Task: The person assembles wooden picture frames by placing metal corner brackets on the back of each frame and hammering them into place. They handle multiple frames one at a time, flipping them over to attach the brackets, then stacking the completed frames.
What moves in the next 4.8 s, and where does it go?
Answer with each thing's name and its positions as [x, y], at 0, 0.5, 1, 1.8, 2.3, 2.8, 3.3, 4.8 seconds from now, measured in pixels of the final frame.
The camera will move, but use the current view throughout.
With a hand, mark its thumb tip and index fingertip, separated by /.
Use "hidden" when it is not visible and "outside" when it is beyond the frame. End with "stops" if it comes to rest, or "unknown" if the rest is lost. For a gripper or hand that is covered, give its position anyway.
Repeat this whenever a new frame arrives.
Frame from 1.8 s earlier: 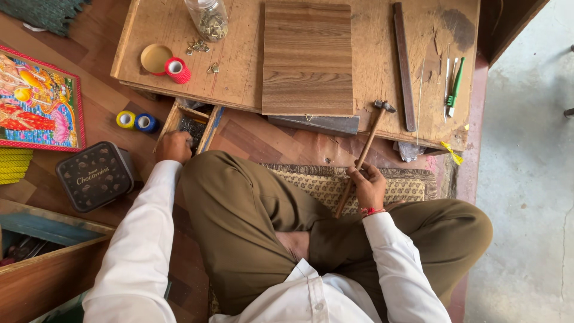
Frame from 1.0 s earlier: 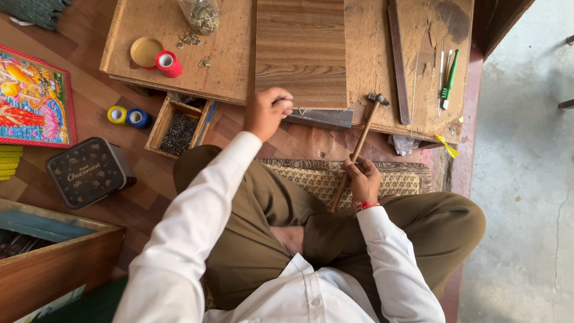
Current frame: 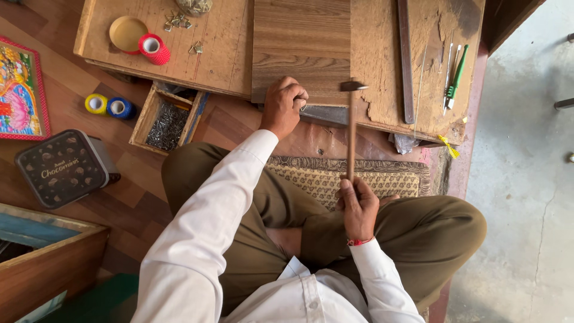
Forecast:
small hammer with wooden handle: [352, 139] [333, 139] [335, 139] [339, 135] [336, 141] [372, 135] [370, 147] [370, 147]
wooden frame with magenta deity picture and brown back: [301, 48] [301, 48] [301, 48] [301, 48] [301, 48] [307, 34] [377, 47] hidden
left hand: [303, 98]/[302, 100] [303, 99]/[303, 102] [302, 98]/[303, 101] [292, 96]/[294, 99] [292, 98]/[296, 97] [306, 89]/[313, 90] [269, 12]/[268, 12] [271, 88]/[270, 87]
right hand: [345, 180]/[341, 176] [338, 181]/[345, 172] [343, 185]/[349, 174] [348, 179]/[352, 170] [350, 172]/[352, 165] [370, 154]/[369, 150] [416, 122]/[405, 118] outside

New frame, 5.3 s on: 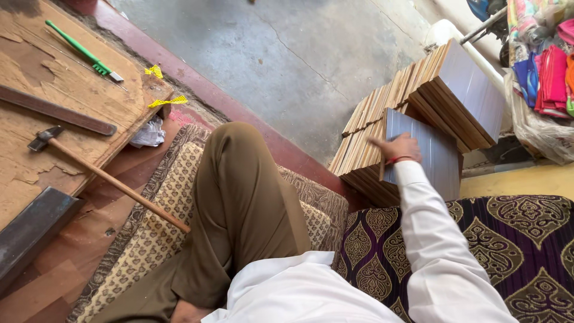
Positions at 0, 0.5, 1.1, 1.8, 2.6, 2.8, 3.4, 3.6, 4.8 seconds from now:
wooden frame with blue deity picture and dark back: [423, 154] [386, 73] outside outside outside outside outside outside outside
right hand: [371, 142]/[403, 144] [391, 62]/[406, 56] [117, 53]/[103, 45] outside outside outside outside outside outside

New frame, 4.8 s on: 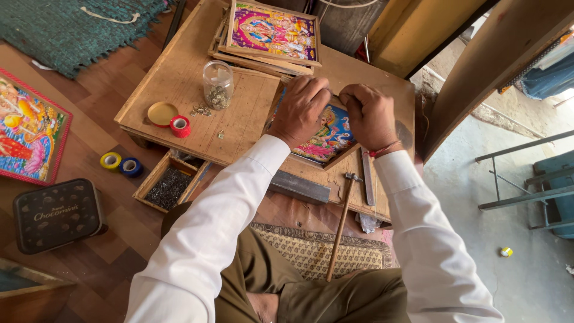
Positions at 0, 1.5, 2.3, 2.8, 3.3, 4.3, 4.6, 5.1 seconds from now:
wooden frame with blue deity picture and dark back: [321, 130] [326, 131] [332, 128] [299, 143] [300, 141] [299, 142] stops
small triangular metal hanger bracket: hidden [334, 92] [304, 160] [292, 189] stops
left hand: [319, 103]/[326, 96] [322, 98]/[329, 92] [315, 98]/[323, 96] [282, 183]/[288, 184] [168, 188]/[169, 183] [169, 189]/[169, 185] [169, 184]/[172, 180] [178, 174]/[178, 170]
right hand: [347, 96]/[344, 94] [347, 88]/[338, 88] [357, 117]/[358, 109] [310, 189]/[312, 183] [302, 190]/[309, 182] [294, 188]/[300, 183] [294, 188]/[300, 184] [294, 191]/[304, 179]

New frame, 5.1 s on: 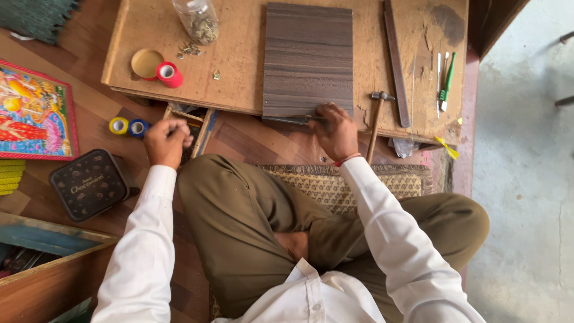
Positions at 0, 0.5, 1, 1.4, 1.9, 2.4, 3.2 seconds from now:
small hammer with wooden handle: [373, 139] [370, 144] [365, 148] [352, 149] [338, 145] [344, 148] [343, 145]
left hand: [187, 124]/[185, 120] [305, 111]/[306, 111] [303, 111]/[305, 112] [307, 114]/[307, 115] [307, 112]/[308, 115] [299, 108]/[299, 108] [300, 107]/[300, 107]
right hand: [313, 122]/[322, 107] [356, 178]/[370, 159] [358, 166]/[352, 164] [349, 193]/[348, 186] [346, 192]/[352, 180] [346, 193]/[349, 183] [353, 192]/[358, 182]

